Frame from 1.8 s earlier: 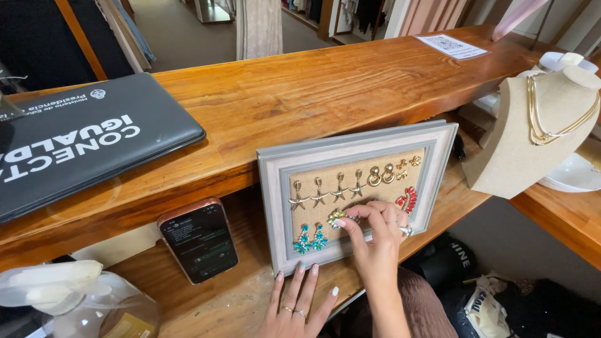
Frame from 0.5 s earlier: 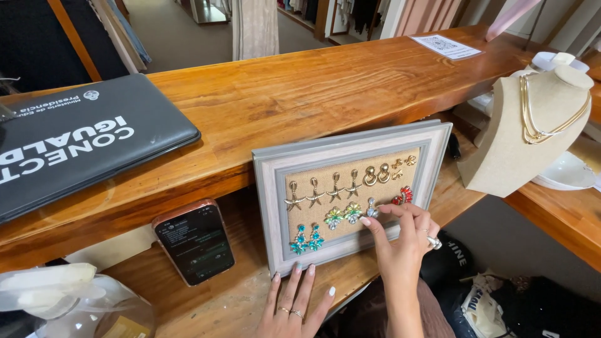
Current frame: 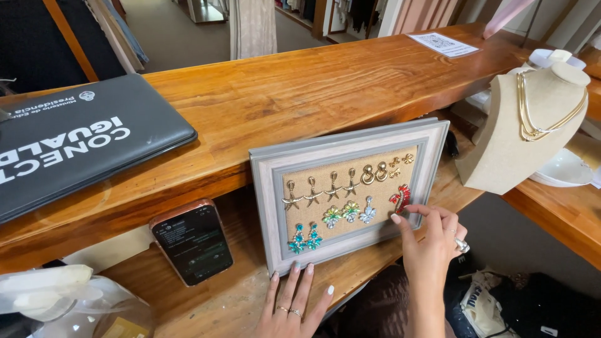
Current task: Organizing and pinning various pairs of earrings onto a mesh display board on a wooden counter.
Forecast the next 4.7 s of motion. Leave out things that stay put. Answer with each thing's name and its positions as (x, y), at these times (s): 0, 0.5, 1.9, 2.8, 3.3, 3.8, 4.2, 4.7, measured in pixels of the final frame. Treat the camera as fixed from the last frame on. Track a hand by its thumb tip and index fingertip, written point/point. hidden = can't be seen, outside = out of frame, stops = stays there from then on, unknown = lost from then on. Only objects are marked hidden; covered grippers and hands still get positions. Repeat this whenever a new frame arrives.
long curved red earring: (403, 197) (402, 195) (399, 205) (393, 200) (393, 198) (387, 190) (390, 193) (393, 206)
left hand: (323, 303)/(332, 284) (321, 301)/(332, 285) (318, 305)/(331, 285) (322, 303)/(332, 286) (324, 306)/(333, 285) (334, 306)/(338, 284) (328, 293)/(330, 277) (304, 288)/(311, 265)
right hand: (395, 217)/(407, 211) (390, 205)/(400, 204) (405, 201)/(411, 201) (398, 194)/(403, 192) (399, 200)/(409, 194) (401, 200)/(409, 193) (398, 199)/(400, 193) (393, 207)/(402, 200)

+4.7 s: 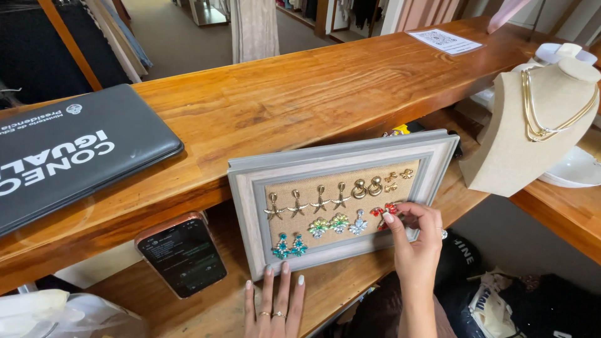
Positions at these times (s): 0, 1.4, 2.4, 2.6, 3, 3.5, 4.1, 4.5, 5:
clear crystal drop earring: (358, 223) (358, 223) (358, 223) (356, 224) (357, 233) (346, 240) stops
left hand: (296, 301)/(303, 278) (294, 306)/(300, 280) (300, 318)/(299, 281) (305, 328)/(299, 282) (302, 337)/(300, 281) outside/(300, 282) stops
right hand: (388, 216)/(398, 208) (373, 218)/(383, 214) (380, 221)/(389, 217) (357, 222)/(366, 215) (361, 231)/(368, 229) (352, 233)/(357, 234) (358, 231)/(360, 232) stops

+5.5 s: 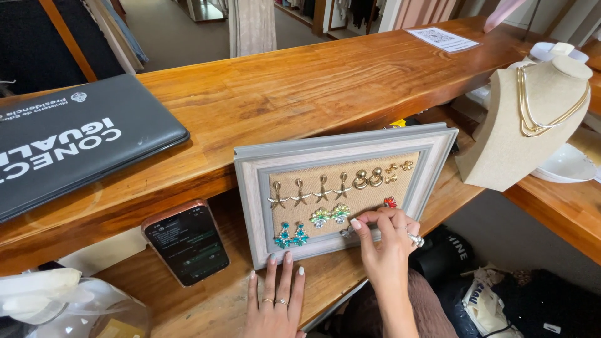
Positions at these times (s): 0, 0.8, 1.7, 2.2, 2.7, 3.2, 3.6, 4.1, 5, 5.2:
clear crystal drop earring: (348, 230) (360, 225) stops
right hand: (357, 221)/(358, 223) (369, 219)/(369, 218) (364, 209)/(380, 204) (390, 207)/(396, 207) (403, 211)/(404, 213) (403, 205)/(407, 207) (402, 202)/(407, 203) (384, 223)/(406, 199) (374, 214)/(385, 211) (378, 214)/(383, 214)

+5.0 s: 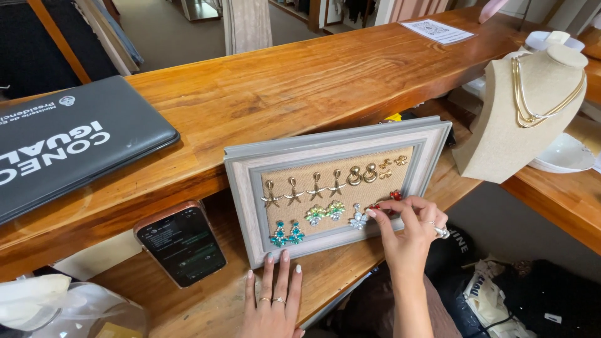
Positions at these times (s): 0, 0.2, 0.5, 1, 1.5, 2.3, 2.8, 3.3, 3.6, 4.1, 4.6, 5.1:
small red earring: (373, 207) (372, 211) (387, 211) (387, 204) (389, 203) (385, 199) (385, 201) (385, 203) (385, 203) (383, 201) stops
right hand: (370, 210)/(381, 206) (374, 210)/(379, 210) (387, 213)/(390, 212) (386, 206)/(391, 206) (390, 206)/(394, 207) (388, 200)/(396, 204) (415, 198)/(416, 195) (384, 206)/(393, 202) (385, 205)/(390, 203) (390, 201)/(393, 203) (393, 199)/(386, 199) (386, 200)/(400, 193)

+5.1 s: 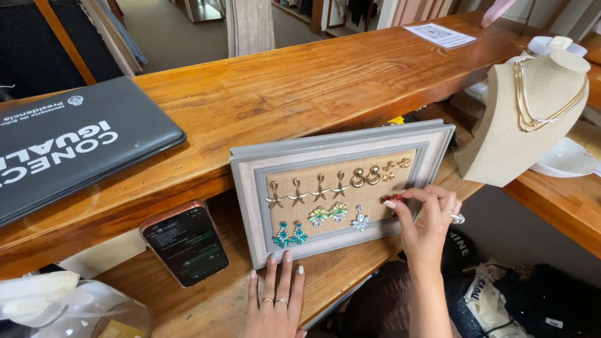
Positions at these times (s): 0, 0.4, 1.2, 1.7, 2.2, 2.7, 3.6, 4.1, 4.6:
clear crystal drop earring: (360, 220) (358, 219) (351, 228) (349, 230) (351, 228) hidden hidden (351, 224) (351, 224)
right hand: (389, 202)/(404, 196) (358, 214)/(366, 207) (356, 218)/(360, 216) (354, 222)/(358, 220) (351, 218)/(366, 212) (294, 229)/(303, 225) (300, 227)/(317, 225) (389, 211)/(396, 213) (275, 232)/(287, 226)

